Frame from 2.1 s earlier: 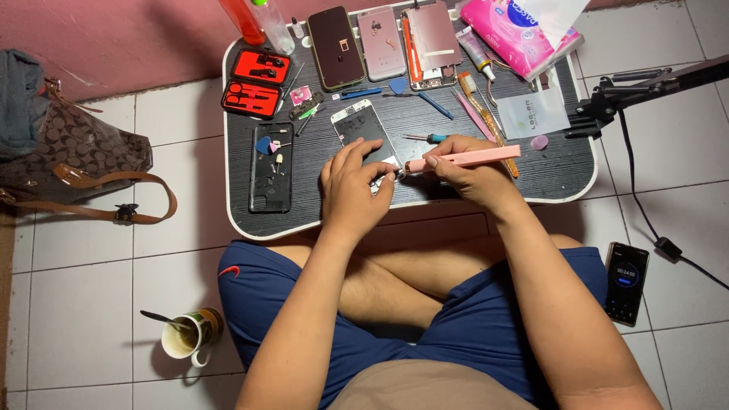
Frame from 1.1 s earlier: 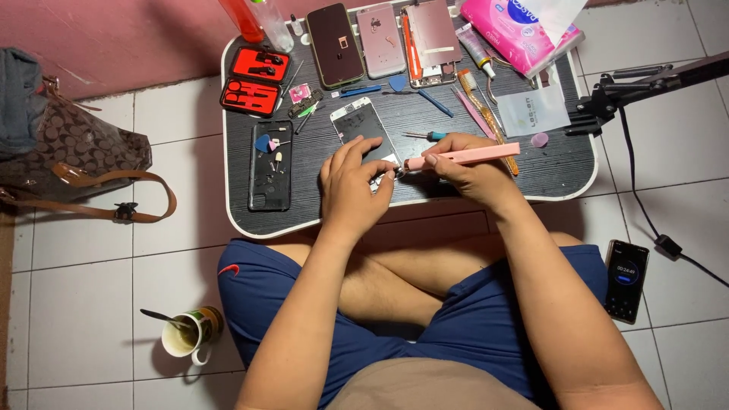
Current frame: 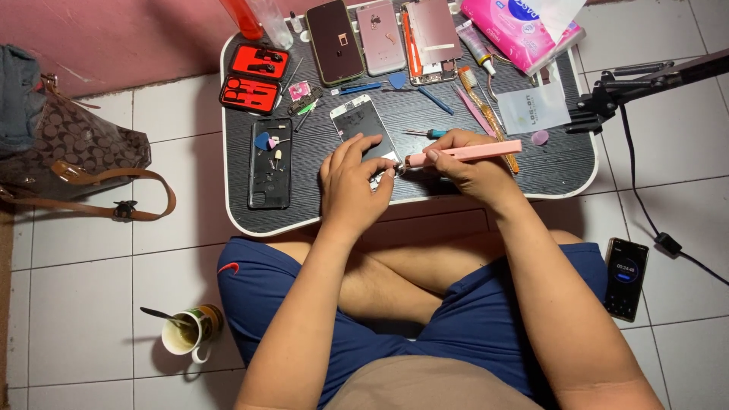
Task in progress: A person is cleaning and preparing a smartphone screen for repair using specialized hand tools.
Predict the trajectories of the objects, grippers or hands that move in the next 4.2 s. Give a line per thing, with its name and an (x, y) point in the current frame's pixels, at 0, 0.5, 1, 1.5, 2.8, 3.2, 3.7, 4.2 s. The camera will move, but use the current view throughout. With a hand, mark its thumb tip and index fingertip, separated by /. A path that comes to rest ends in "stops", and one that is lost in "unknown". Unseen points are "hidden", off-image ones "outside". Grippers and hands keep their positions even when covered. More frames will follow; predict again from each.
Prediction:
pink rotary grinder pen: (462, 153) (463, 153) (464, 154) (463, 155) (493, 345) (448, 397) (277, 228) (299, 161)
left hand: (390, 175)/(392, 171) (390, 175)/(392, 171) (390, 175)/(392, 171) (390, 176)/(392, 171) (429, 306)/(451, 280) (388, 334)/(403, 335) (290, 215)/(281, 203) (319, 149)/(307, 131)
right hand: (425, 157)/(424, 158) (426, 156)/(425, 157) (428, 156)/(428, 157) (426, 157)/(426, 159) (491, 338)/(473, 291) (413, 387)/(419, 355) (497, 195)/(503, 180) (504, 149)/(506, 133)

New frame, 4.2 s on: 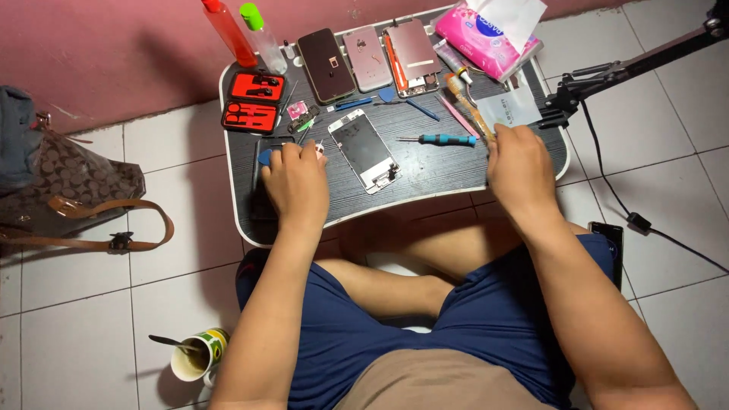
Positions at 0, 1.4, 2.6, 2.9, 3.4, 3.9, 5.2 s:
pink rotary grinder pen: (308, 171) (308, 196) stops
amber toothbrush: (475, 116) (418, 190) (417, 189) (421, 205) (503, 134) (485, 124) (485, 124)
left hand: (325, 158)/(313, 143) (396, 182)/(393, 178) (396, 184)/(391, 178) (398, 184)/(392, 177) (383, 153)/(375, 142) (309, 38)/(294, 28) (304, 28)/(292, 23)
right hand: (494, 146)/(494, 131) (432, 224)/(423, 189) (428, 219)/(422, 190) (433, 236)/(425, 204) (504, 149)/(506, 135) (510, 198)/(521, 176) unknown

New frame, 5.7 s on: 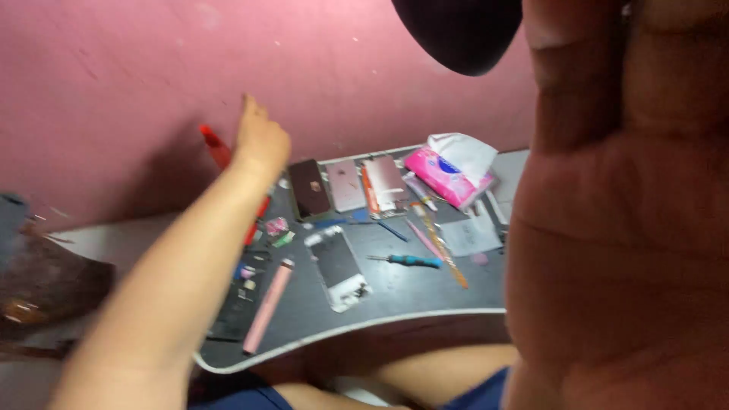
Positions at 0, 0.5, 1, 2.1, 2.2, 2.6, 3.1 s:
small clear dropper bottle: hidden hidden (350, 360) (375, 295) (374, 294) (371, 299) (368, 296)
left hand: (277, 146)/(266, 143) (264, 163)/(256, 165) (342, 369)/(339, 364) (354, 314)/(343, 280) (358, 313)/(347, 279) (354, 308)/(347, 277) (350, 309)/(344, 277)

